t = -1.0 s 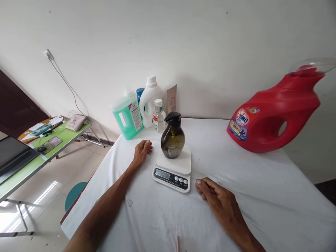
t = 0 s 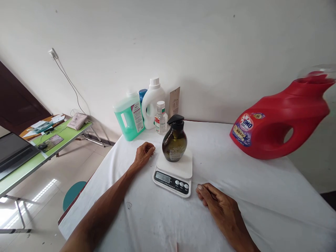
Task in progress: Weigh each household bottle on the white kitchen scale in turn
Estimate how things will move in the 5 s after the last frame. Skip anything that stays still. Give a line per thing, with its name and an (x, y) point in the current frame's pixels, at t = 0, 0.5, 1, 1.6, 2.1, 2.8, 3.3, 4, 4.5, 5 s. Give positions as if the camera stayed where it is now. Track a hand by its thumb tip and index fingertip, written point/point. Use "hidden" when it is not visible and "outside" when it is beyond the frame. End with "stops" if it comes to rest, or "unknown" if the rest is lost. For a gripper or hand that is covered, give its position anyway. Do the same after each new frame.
dark green pump bottle: (175, 141) (175, 141) (175, 141) (174, 141) (144, 127) (145, 124) stops
red detergent jug: (280, 120) (280, 120) (280, 120) (280, 120) (280, 120) (280, 120) (280, 120) (261, 124) (259, 110) (183, 134)
left hand: (154, 148)/(154, 149) (155, 148)/(154, 149) (146, 137)/(150, 134) (182, 153)/(171, 143) (150, 133)/(143, 129) (161, 129)/(148, 120) unknown
right hand: (198, 185)/(203, 201) (198, 185)/(202, 199) (201, 185)/(209, 202) (200, 185)/(208, 201) (200, 185)/(206, 201) (202, 184)/(211, 200) (205, 186)/(209, 202) (204, 184)/(210, 201) (204, 187)/(212, 202) (205, 198)/(205, 208)

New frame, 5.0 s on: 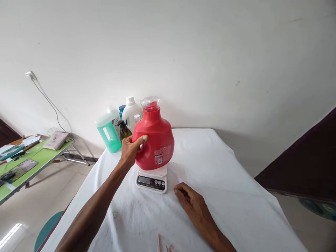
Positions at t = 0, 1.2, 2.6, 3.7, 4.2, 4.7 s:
red detergent jug: (153, 139) (152, 142) (152, 142) (117, 137) (110, 150) (111, 149)
left hand: (147, 135)/(137, 146) (116, 145)/(127, 150) (124, 156)/(128, 159) (101, 138)/(99, 152) (97, 147)/(95, 159) (94, 146)/(95, 150)
right hand: (175, 188)/(177, 196) (172, 173)/(174, 179) stops

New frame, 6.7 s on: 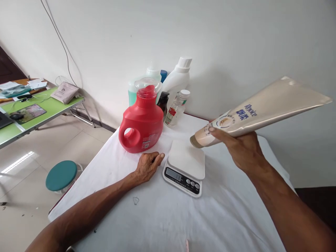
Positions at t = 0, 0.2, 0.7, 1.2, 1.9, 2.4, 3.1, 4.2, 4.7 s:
beige conditioner tube: (257, 114) (232, 131) (212, 134) (207, 134) (207, 134) (207, 134) (207, 134) (262, 115) (263, 114)
right hand: (208, 127)/(211, 123) (195, 144)/(198, 138) (187, 148)/(198, 136) (231, 182)/(225, 185) (226, 183)/(224, 186) (226, 183)/(224, 186) (226, 182)/(225, 183) (220, 130)/(239, 126) (235, 120)/(253, 118)

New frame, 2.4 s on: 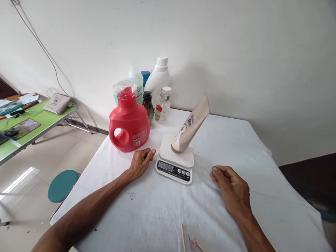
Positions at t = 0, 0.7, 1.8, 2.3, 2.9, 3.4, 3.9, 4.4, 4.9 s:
beige conditioner tube: (191, 125) (191, 125) (233, 102) (240, 101) (236, 101) stops
small clear bottle with white cap: (163, 105) (163, 105) (163, 105) (163, 105) (163, 105) (166, 106) (175, 117) (190, 134) (191, 132)
right hand: (212, 167)/(212, 171) (212, 166)/(213, 168) (202, 120)/(218, 114) (217, 109)/(233, 105) (176, 98)/(191, 91) (163, 93)/(170, 93) unknown

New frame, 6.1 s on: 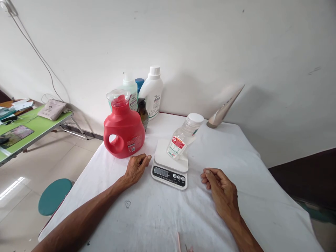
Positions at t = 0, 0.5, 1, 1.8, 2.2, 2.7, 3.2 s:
small clear bottle with white cap: (184, 137) (184, 137) (184, 137) (184, 137) (187, 135) (205, 108) hidden
left hand: (151, 155)/(145, 167) (150, 156)/(145, 167) (150, 156)/(145, 167) (150, 156)/(144, 167) (151, 155)/(144, 166) (150, 155)/(145, 166) (162, 167)/(156, 168)
right hand: (205, 169)/(203, 172) (205, 169)/(203, 173) (204, 170)/(203, 173) (176, 143)/(190, 128) (180, 130)/(189, 128) (193, 104)/(205, 100) unknown

